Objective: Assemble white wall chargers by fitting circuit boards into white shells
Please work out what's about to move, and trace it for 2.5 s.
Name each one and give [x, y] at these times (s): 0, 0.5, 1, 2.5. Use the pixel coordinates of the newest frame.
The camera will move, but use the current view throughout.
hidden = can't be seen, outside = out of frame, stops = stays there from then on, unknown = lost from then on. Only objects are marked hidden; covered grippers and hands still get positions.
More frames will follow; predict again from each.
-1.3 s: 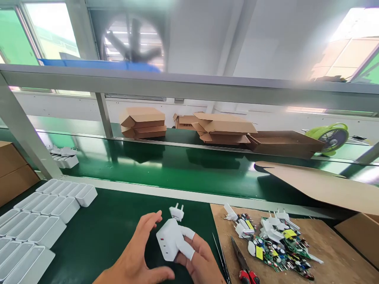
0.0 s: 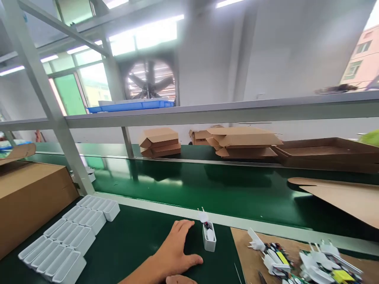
empty white charger shell: [111, 210] [136, 231] [163, 255] [165, 262]

